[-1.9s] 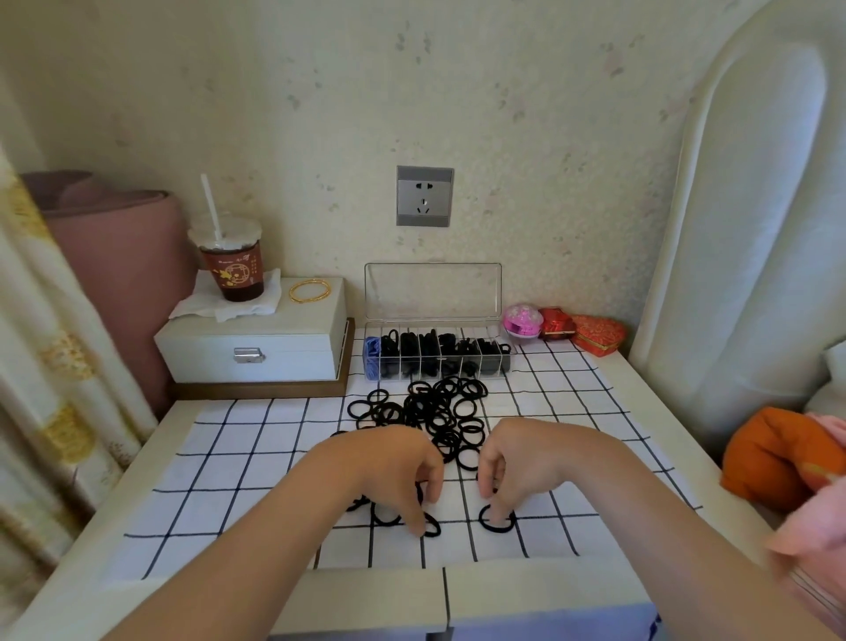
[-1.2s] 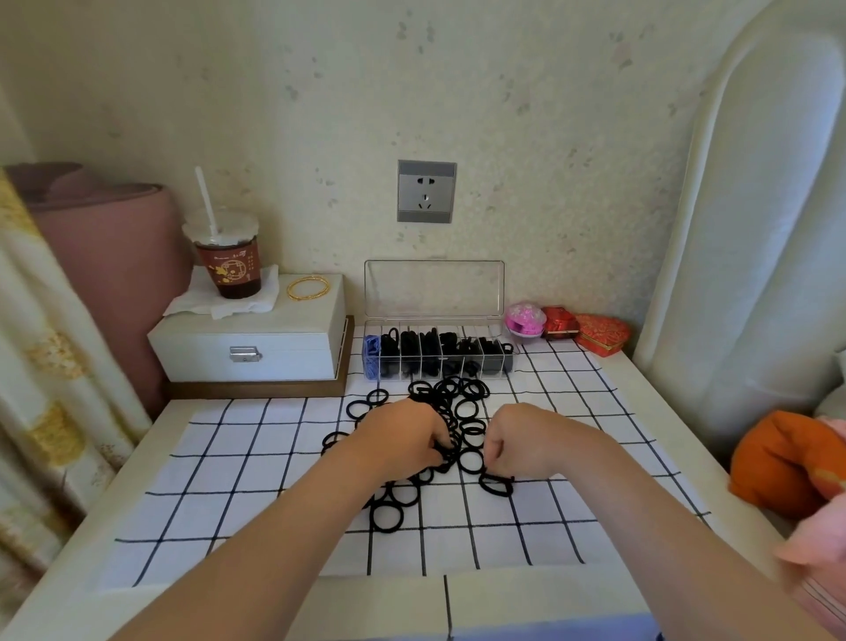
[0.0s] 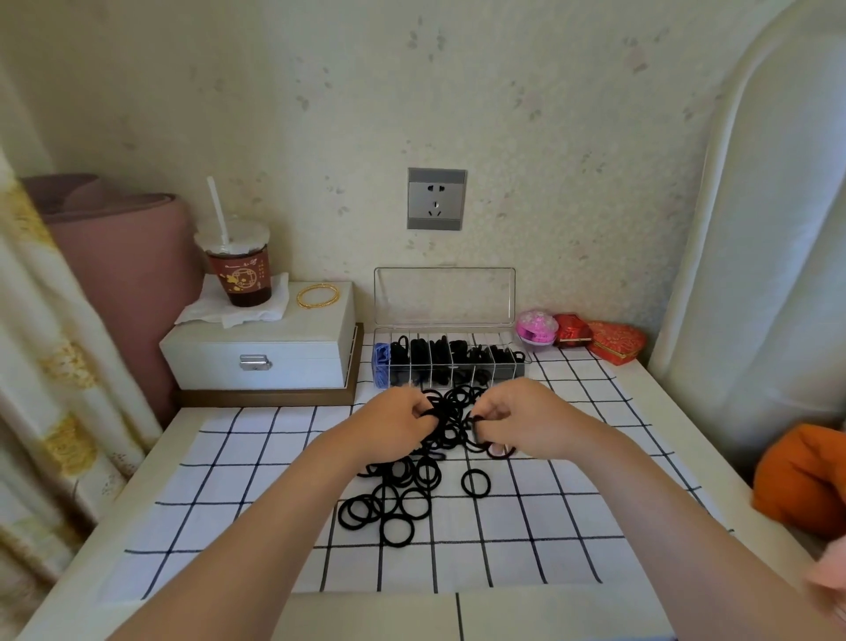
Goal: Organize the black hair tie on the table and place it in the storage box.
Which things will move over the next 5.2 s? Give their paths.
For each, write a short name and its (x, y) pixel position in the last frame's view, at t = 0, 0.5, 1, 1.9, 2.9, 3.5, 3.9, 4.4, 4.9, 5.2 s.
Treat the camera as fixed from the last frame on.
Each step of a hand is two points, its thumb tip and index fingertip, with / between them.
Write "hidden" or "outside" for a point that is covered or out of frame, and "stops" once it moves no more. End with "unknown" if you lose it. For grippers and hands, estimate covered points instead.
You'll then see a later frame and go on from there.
bunch of black hair ties: (477, 431) (476, 472) (470, 462) (443, 472) (438, 412) (428, 411) (431, 408) (466, 365) (480, 326) (477, 350)
small bunch of black hair ties: (436, 419) (441, 430) (394, 457) (399, 425) hidden hidden hidden hidden hidden hidden
left hand: (440, 416)/(435, 426) (440, 426)/(449, 425) (400, 454)/(419, 444) (403, 418)/(408, 412) (427, 408)/(444, 407) (424, 407)/(442, 399) (433, 403)/(434, 393) (437, 383)/(441, 364) (454, 340)/(456, 314) (466, 342)/(468, 316)
right hand: (474, 429)/(471, 430) (483, 466)/(477, 474) (480, 452)/(477, 459) (446, 470)/(436, 460) (445, 416)/(434, 417) (429, 413)/(428, 407) (425, 407)/(423, 407) (462, 360)/(465, 362) (476, 319)/(482, 329) (475, 344)/(482, 347)

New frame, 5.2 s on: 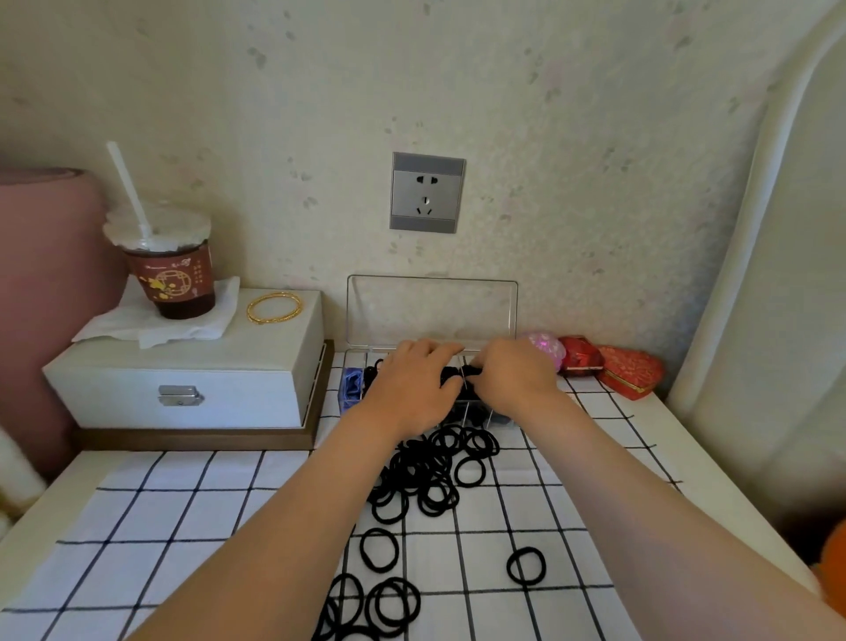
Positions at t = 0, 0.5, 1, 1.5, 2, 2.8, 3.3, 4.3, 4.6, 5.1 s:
bunch of black hair ties: (471, 379) (473, 377) (472, 383) (464, 378) (453, 385) stops
bunch of black hair ties: hidden hidden hidden hidden hidden (442, 547) (436, 553) (404, 547) (389, 535) (371, 542)
small bunch of black hair ties: hidden hidden hidden hidden hidden hidden outside (302, 624) (306, 615) (298, 614)
left hand: (458, 372)/(461, 338) (456, 376)/(463, 344) (460, 386)/(470, 357) (457, 379)/(460, 359) (448, 412)/(453, 381) (400, 533)/(406, 525) outside/(360, 618) (310, 610)/(322, 583) (314, 581)/(323, 573) (303, 586)/(315, 575)
right hand: (468, 372)/(476, 375) (494, 370)/(482, 376) (482, 381)/(473, 393) (477, 402)/(485, 419) (498, 421)/(471, 419) (441, 535)/(432, 536) (438, 545)/(438, 553) (408, 529)/(396, 535) (389, 509)/(359, 507) (373, 524)/(357, 522)

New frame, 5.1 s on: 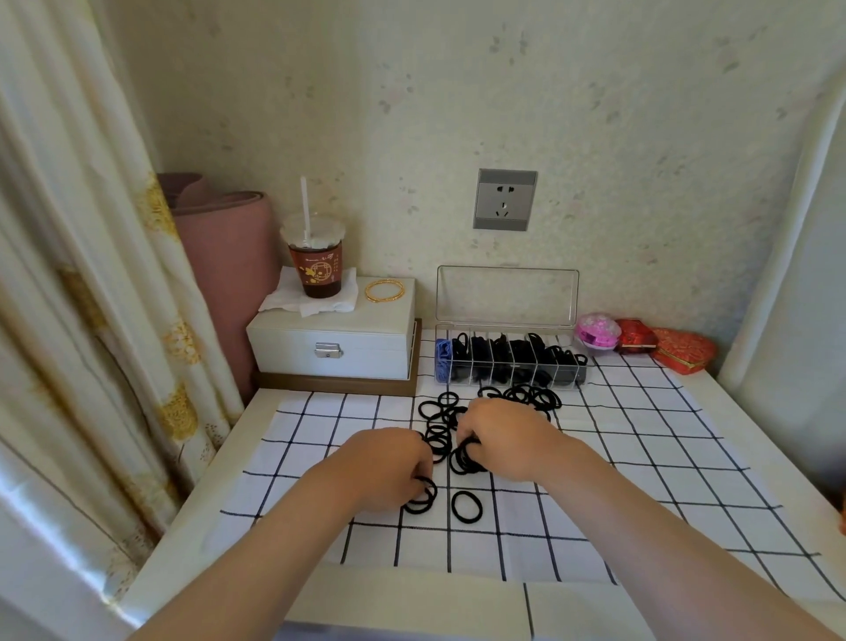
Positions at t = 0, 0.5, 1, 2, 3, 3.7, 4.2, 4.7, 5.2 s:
bunch of black hair ties: (467, 455) (463, 429) (442, 443) (466, 482) (486, 398) (482, 418) (485, 400) (484, 333) (458, 346)
small bunch of black hair ties: (420, 493) (410, 442) (405, 437) (424, 451) (443, 424) hidden hidden hidden hidden
left hand: (424, 475)/(430, 472) (410, 431)/(423, 421) (403, 419)/(405, 416) (431, 439)/(415, 454) (447, 419)/(447, 424) (480, 406)/(488, 413) (481, 388)/(487, 386) (454, 332)/(461, 318) (452, 353)/(448, 336)
right hand: (469, 442)/(455, 442) (471, 419)/(439, 413) (444, 436)/(439, 441) (471, 465)/(455, 472) (489, 392)/(469, 396) (483, 411)/(475, 407) (480, 397)/(473, 397) (479, 327)/(481, 328) (456, 336)/(473, 341)

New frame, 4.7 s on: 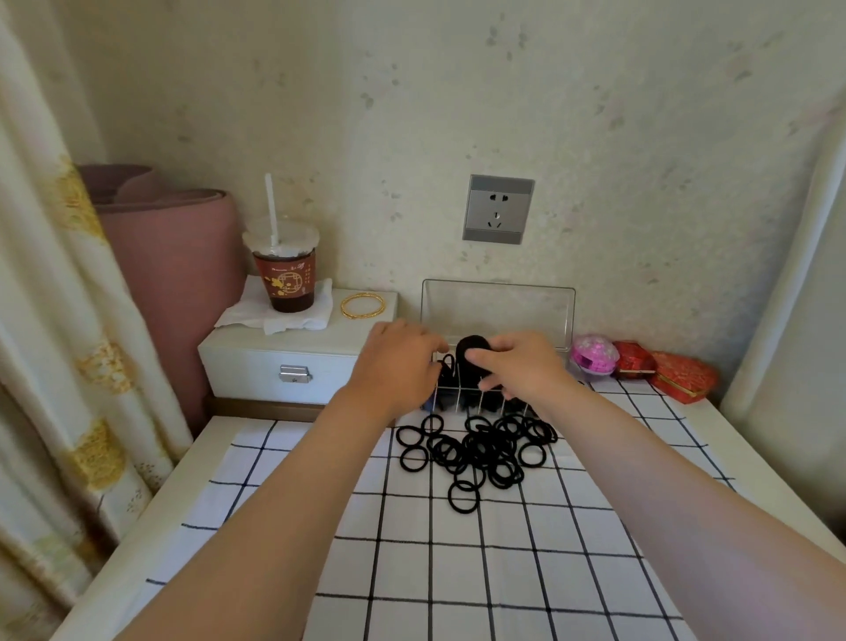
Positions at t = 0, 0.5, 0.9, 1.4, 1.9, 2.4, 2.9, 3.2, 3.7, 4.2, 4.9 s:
bunch of black hair ties: (473, 357) (443, 369) (447, 365) (440, 375) (448, 370) stops
bunch of black hair ties: hidden hidden hidden hidden hidden (484, 474) (489, 440) (488, 417) (459, 436) (454, 435) (481, 431)
left hand: (439, 356)/(447, 339) (437, 379)/(433, 358) (435, 378)/(425, 371) (432, 376)/(426, 372) (432, 399)/(450, 380) (480, 505)/(487, 465) (501, 450)/(501, 407) (499, 422)/(502, 417) (465, 430)/(461, 443) (451, 430)/(448, 447) (484, 422)/(493, 427)
right hand: (468, 351)/(470, 351) (441, 357)/(460, 364) (459, 364)/(451, 355) (438, 384)/(438, 384) (483, 384)/(450, 371) (514, 478)/(481, 473) (499, 443)/(486, 429) (496, 418)/(493, 402) (512, 436)/(500, 439) (486, 466)/(499, 474) (486, 422)/(490, 423)

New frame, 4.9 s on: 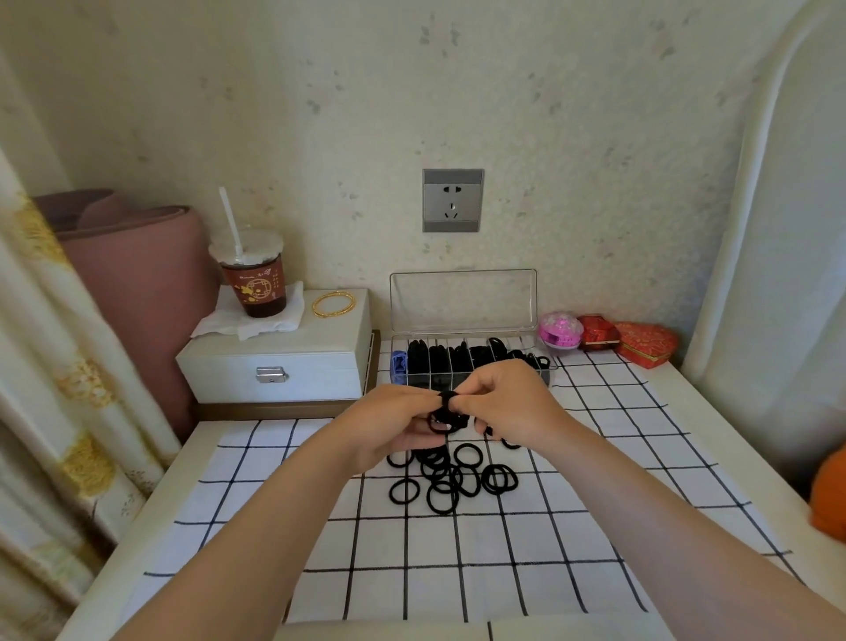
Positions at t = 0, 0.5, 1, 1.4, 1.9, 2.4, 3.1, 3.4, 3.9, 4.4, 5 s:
bunch of black hair ties: (447, 411) (457, 405) (441, 413) (475, 431) (468, 438) (454, 431) (452, 392) (455, 408) (471, 410) (540, 330) (515, 355)
left hand: (447, 402)/(458, 406) (426, 427)/(436, 414) (441, 426)/(441, 409) (407, 477)/(415, 449) (404, 439)/(387, 456) (405, 403)/(415, 404) (442, 386)/(453, 387) (451, 403)/(460, 397) (465, 400)/(472, 392) (502, 332)/(510, 324) (502, 345)/(515, 326)
right hand: (451, 402)/(454, 403) (461, 400)/(458, 407) (433, 409)/(433, 414) (474, 427)/(468, 432) (474, 433)/(476, 436) (460, 422)/(456, 428) (458, 393)/(453, 396) (452, 404)/(454, 402) (471, 407)/(461, 407) (540, 325)/(540, 336) (526, 345)/(528, 344)

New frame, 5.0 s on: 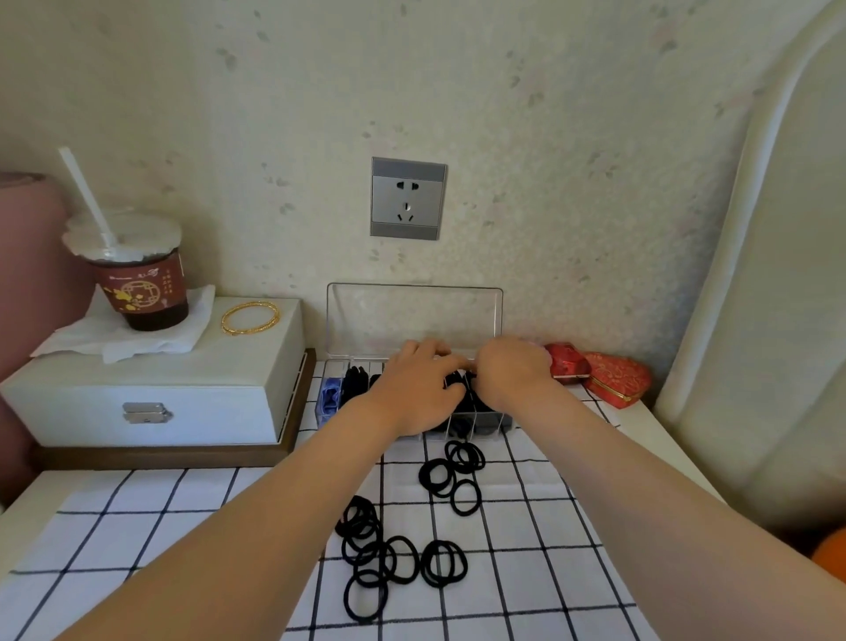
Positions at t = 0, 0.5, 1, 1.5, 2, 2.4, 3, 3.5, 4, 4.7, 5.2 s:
bunch of black hair ties: (473, 387) (476, 385) (474, 387) (472, 381) (490, 389) (488, 392) (485, 392) stops
small bunch of black hair ties: (464, 456) (464, 456) (464, 456) (464, 456) (464, 456) (464, 456) (464, 456) (464, 456) (434, 501) (432, 497) (466, 490)
black hair tie: hidden hidden hidden hidden hidden hidden hidden hidden (365, 484) (379, 497) (378, 493)
left hand: (458, 380)/(475, 356) (456, 375)/(472, 357) (459, 383)/(470, 372) (469, 374)/(465, 380) (490, 383)/(481, 394) (468, 379)/(447, 402) (482, 385)/(475, 386) (418, 454)/(435, 450) (374, 494)/(371, 498) (386, 479)/(363, 482) (366, 470)/(367, 470)
right hand: (487, 378)/(489, 375) (492, 391)/(478, 387) (484, 384)/(466, 380) (473, 384)/(462, 377) (500, 367)/(494, 369) (508, 376)/(497, 380) (507, 391)/(494, 384) (468, 467)/(434, 447) (462, 502)/(404, 490) (422, 490)/(419, 487) (463, 473)/(442, 469)

